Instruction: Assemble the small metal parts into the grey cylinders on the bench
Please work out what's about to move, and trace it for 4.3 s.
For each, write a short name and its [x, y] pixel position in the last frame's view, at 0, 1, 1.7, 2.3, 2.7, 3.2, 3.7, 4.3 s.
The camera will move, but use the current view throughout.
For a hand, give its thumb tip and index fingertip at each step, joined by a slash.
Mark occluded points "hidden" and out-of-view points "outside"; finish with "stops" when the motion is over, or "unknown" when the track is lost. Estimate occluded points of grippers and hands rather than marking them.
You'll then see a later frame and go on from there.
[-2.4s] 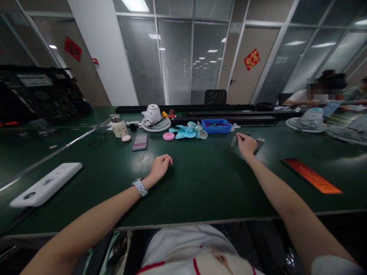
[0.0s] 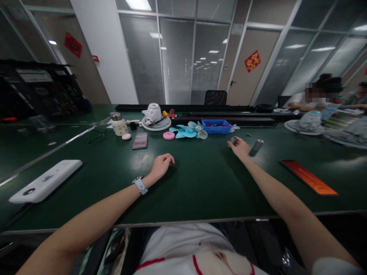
grey metal cylinder: [235, 142] [187, 167] [237, 142] [235, 142] [235, 142] [235, 142] [235, 142] [240, 142]
left hand: [170, 159]/[174, 163] [179, 162]/[181, 162] [172, 156]/[176, 156] [170, 157]/[173, 159] [170, 157]/[174, 159] [170, 158]/[174, 159] [171, 157]/[175, 159] [172, 157]/[175, 155]
right hand: [227, 142]/[233, 137] [185, 175]/[185, 153] [233, 142]/[242, 135] [180, 179]/[173, 173] [202, 155]/[194, 154] [239, 137]/[236, 135] [239, 137]/[235, 136] [234, 142]/[239, 135]

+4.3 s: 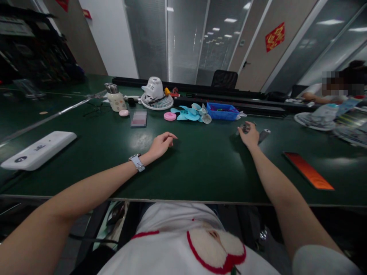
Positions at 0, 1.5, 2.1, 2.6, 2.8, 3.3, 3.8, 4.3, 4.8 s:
grey metal cylinder: [246, 129] [236, 124] [240, 127] [243, 129] [243, 129] [243, 129] [243, 129] [244, 129] [224, 130]
left hand: [172, 138]/[175, 137] [180, 147]/[180, 140] [170, 135]/[170, 132] [170, 135]/[169, 133] [170, 135]/[170, 134] [171, 136]/[171, 135] [171, 137]/[170, 135] [171, 137]/[170, 135] [178, 140]/[176, 136]
right hand: [239, 129]/[246, 122] [227, 124]/[238, 114] [230, 127]/[241, 116] [182, 158]/[178, 156] [201, 140]/[199, 138] [248, 125]/[247, 124] [245, 126]/[248, 126] [241, 127]/[247, 126] [217, 132]/[222, 124]

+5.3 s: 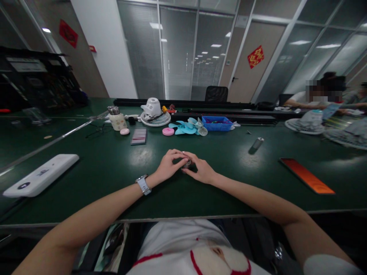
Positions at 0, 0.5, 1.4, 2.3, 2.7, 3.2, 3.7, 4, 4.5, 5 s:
grey metal cylinder: [187, 163] [191, 158] [242, 140] [242, 140] [242, 140] [242, 140] [242, 139] [242, 139] [236, 139] [187, 162]
left hand: [186, 160]/[188, 159] [181, 161]/[182, 160] [170, 150]/[172, 151] [172, 151]/[173, 152] [173, 152]/[173, 152] [173, 152]/[172, 151] [173, 153]/[172, 152] [173, 154]/[173, 152] [176, 155]/[174, 152] [185, 161]/[187, 158]
right hand: [184, 171]/[182, 152] [190, 162]/[193, 140] [202, 149]/[201, 139] [244, 134]/[244, 133] [245, 134]/[244, 134] [246, 134]/[245, 135] [244, 135]/[247, 136] [240, 139]/[247, 136] [229, 140]/[234, 137] [183, 170]/[183, 163]

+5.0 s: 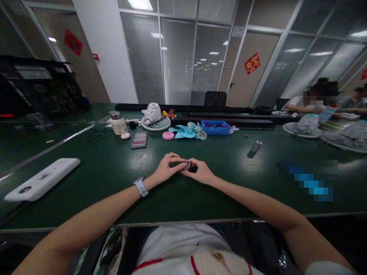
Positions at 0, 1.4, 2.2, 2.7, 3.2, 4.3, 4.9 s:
grey metal cylinder: [187, 166] [237, 142] [235, 143] [235, 143] [235, 143] [195, 155] [184, 166]
small dark metal part: [179, 168] [179, 168] hidden hidden hidden hidden [180, 155]
left hand: [185, 165]/[187, 162] [170, 153]/[169, 152] [171, 154]/[168, 152] [172, 155]/[169, 153] [173, 155]/[170, 153] [181, 160]/[179, 154] [179, 157]/[180, 157]
right hand: [183, 174]/[184, 166] [232, 140]/[240, 136] [212, 146]/[207, 144] [238, 137]/[236, 135] [238, 138]/[236, 136] [193, 160]/[199, 141] [181, 176]/[184, 151]

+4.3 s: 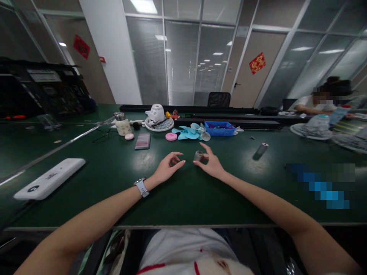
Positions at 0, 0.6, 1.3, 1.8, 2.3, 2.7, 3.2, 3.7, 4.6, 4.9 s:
grey metal cylinder: [198, 157] [187, 168] [243, 143] [239, 144] [239, 144] [239, 144] [239, 144] [239, 144] [195, 162] [190, 170]
small dark metal part: hidden [183, 156] [182, 168] [182, 168] hidden hidden hidden hidden hidden [191, 166]
left hand: [184, 162]/[182, 155] [182, 159]/[183, 158] [178, 160]/[177, 157] [173, 157]/[170, 153] [174, 158]/[171, 154] [175, 159]/[172, 154] [175, 159]/[172, 154] [175, 160]/[172, 155] [185, 164]/[185, 158] [189, 168]/[190, 166]
right hand: [196, 162]/[202, 142] [184, 178]/[186, 153] [237, 145]/[246, 138] [189, 171]/[183, 161] [220, 144]/[216, 143] [242, 139]/[239, 137] [242, 139]/[240, 137] [241, 139]/[239, 137] [192, 169]/[194, 149] [184, 181]/[184, 158]

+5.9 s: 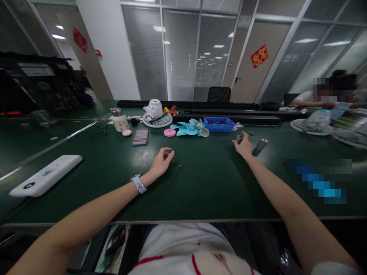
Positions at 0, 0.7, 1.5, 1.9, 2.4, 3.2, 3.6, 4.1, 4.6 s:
grey metal cylinder: [240, 139] [237, 140] [237, 140] [237, 140] [239, 138] [188, 162] [187, 163] [222, 141] [238, 140]
small dark metal part: [179, 166] [211, 149] [239, 133] [239, 133] [224, 141] [188, 159] [185, 153] [181, 167] [180, 166]
left hand: [174, 152]/[172, 150] [170, 151]/[166, 149] [171, 153]/[168, 149] [172, 154]/[169, 150] [173, 155]/[170, 151] [185, 162]/[186, 157] [183, 155]/[184, 155] [181, 166]/[181, 165] [175, 153]/[177, 157]
right hand: [234, 141]/[244, 133] [189, 168]/[179, 168] [243, 134]/[238, 131] [241, 134]/[238, 131] [235, 140]/[239, 131] [185, 171]/[185, 150] [183, 173]/[184, 152] [216, 142]/[223, 131] [233, 141]/[243, 132]

